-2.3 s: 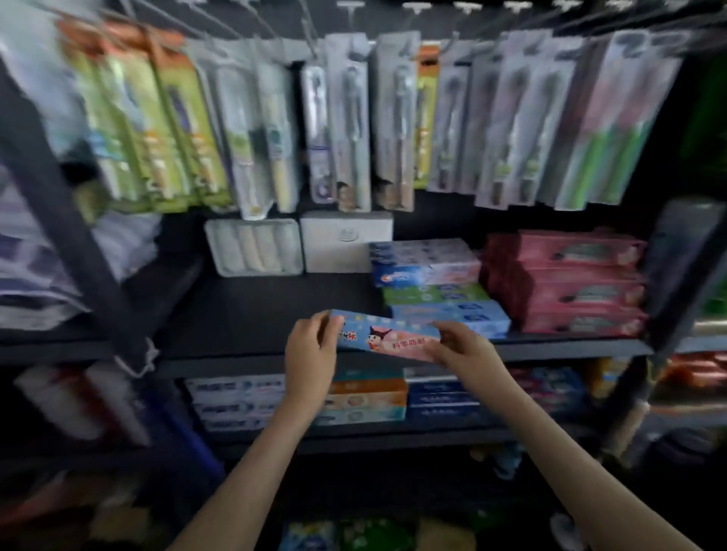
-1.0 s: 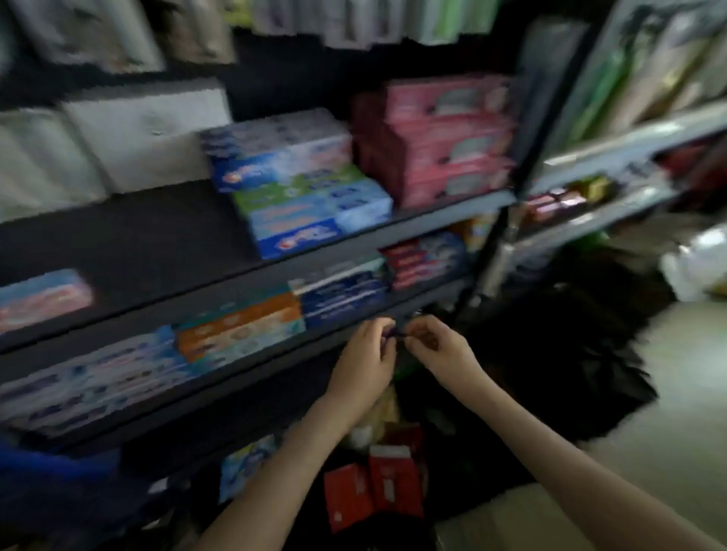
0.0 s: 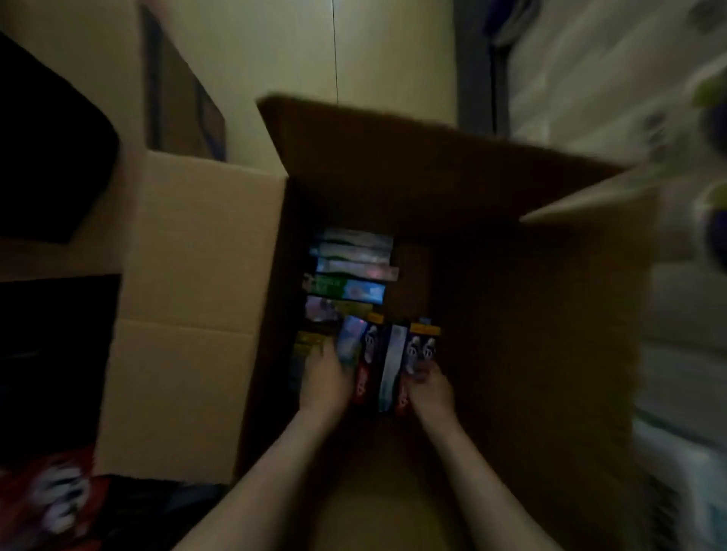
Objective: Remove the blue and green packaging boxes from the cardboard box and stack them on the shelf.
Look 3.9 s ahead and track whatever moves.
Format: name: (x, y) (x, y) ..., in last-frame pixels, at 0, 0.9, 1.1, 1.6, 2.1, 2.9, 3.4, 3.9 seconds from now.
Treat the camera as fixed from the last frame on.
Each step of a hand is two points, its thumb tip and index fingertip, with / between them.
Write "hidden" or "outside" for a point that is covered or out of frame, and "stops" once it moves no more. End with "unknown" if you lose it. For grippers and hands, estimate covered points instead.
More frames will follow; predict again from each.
blue and green Darlie toothpaste box with pink label: (345, 350) (309, 352) stops
left hand: (346, 359)/(336, 340) (360, 367)/(353, 354) (374, 364)/(375, 367) (362, 354)/(368, 352) unknown
right hand: (408, 373)/(410, 362) (388, 373)/(393, 365) (394, 360)/(411, 349) (380, 356)/(382, 341) unknown

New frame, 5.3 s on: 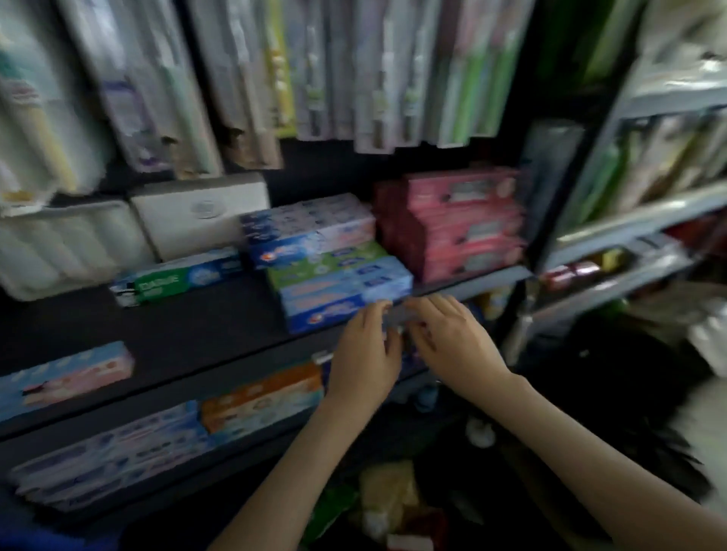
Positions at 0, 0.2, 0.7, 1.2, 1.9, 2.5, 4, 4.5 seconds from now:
blue and green Darlie toothpaste box with pink label: outside outside outside outside outside outside (162, 296) (169, 295)
left hand: (394, 324)/(390, 298) (607, 408)/(607, 384) outside outside outside outside (69, 291)/(70, 296) (95, 310)/(110, 313)
right hand: (416, 329)/(406, 311) (625, 414)/(618, 393) outside outside outside outside (227, 286)/(230, 254) (236, 299)/(228, 282)

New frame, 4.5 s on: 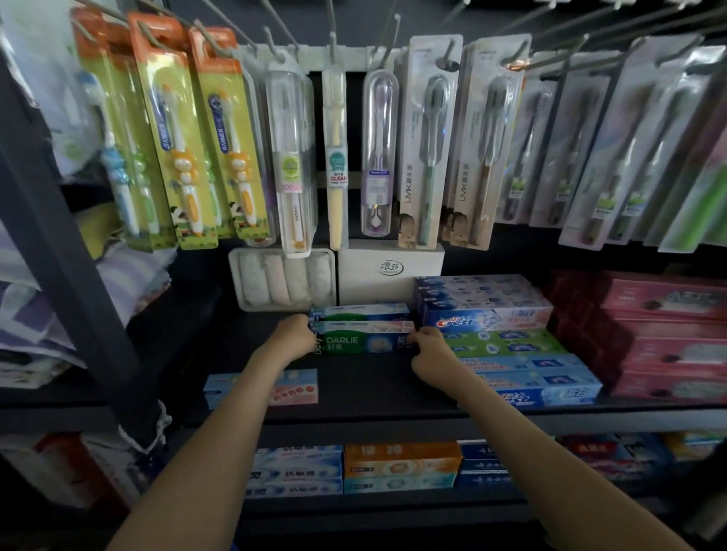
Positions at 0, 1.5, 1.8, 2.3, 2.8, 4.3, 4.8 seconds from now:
blue and green Darlie toothpaste box: outside outside outside outside outside (584, 497) (350, 351)

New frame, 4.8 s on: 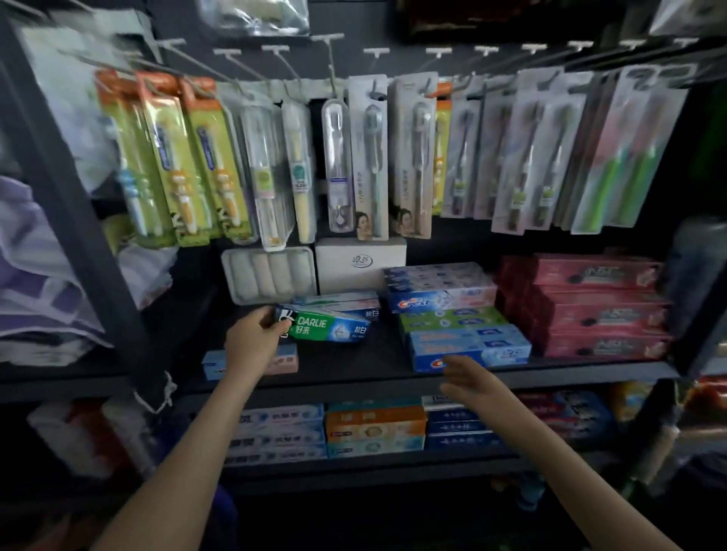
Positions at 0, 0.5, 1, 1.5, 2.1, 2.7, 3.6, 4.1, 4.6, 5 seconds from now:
blue and green Darlie toothpaste box: (324, 327) (334, 327) (340, 326) (339, 321) stops
left hand: (289, 319)/(281, 315) (299, 334)/(284, 338) (301, 330)/(291, 334) (320, 328)/(313, 307) (495, 480)/(490, 454) outside outside outside outside outside
right hand: (439, 383)/(435, 357) (438, 399)/(434, 379) (423, 399)/(417, 381) (417, 398)/(410, 383) (508, 485)/(503, 473) outside outside outside outside outside

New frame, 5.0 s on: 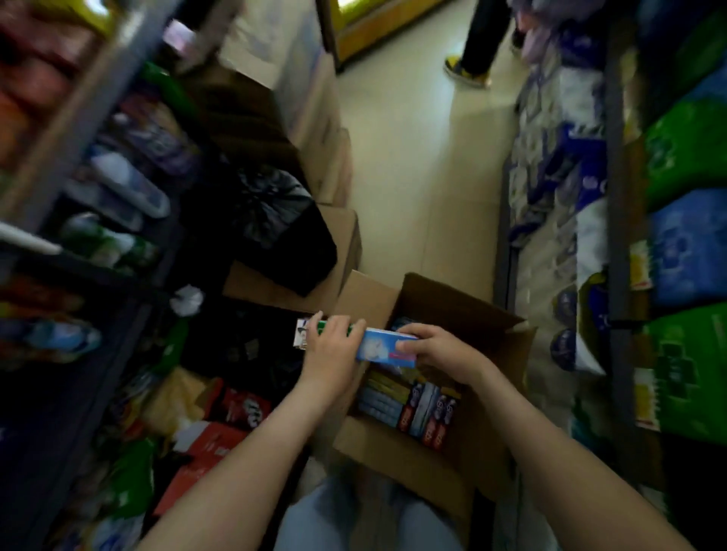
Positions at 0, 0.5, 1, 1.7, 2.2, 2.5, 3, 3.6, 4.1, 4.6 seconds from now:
blue and green Darlie toothpaste box with pink label: (356, 342) (53, 436) outside hidden hidden hidden hidden hidden hidden hidden
left hand: (348, 375)/(353, 335) (71, 445)/(38, 404) outside unknown
right hand: (394, 347)/(391, 342) (99, 384)/(99, 387) outside unknown

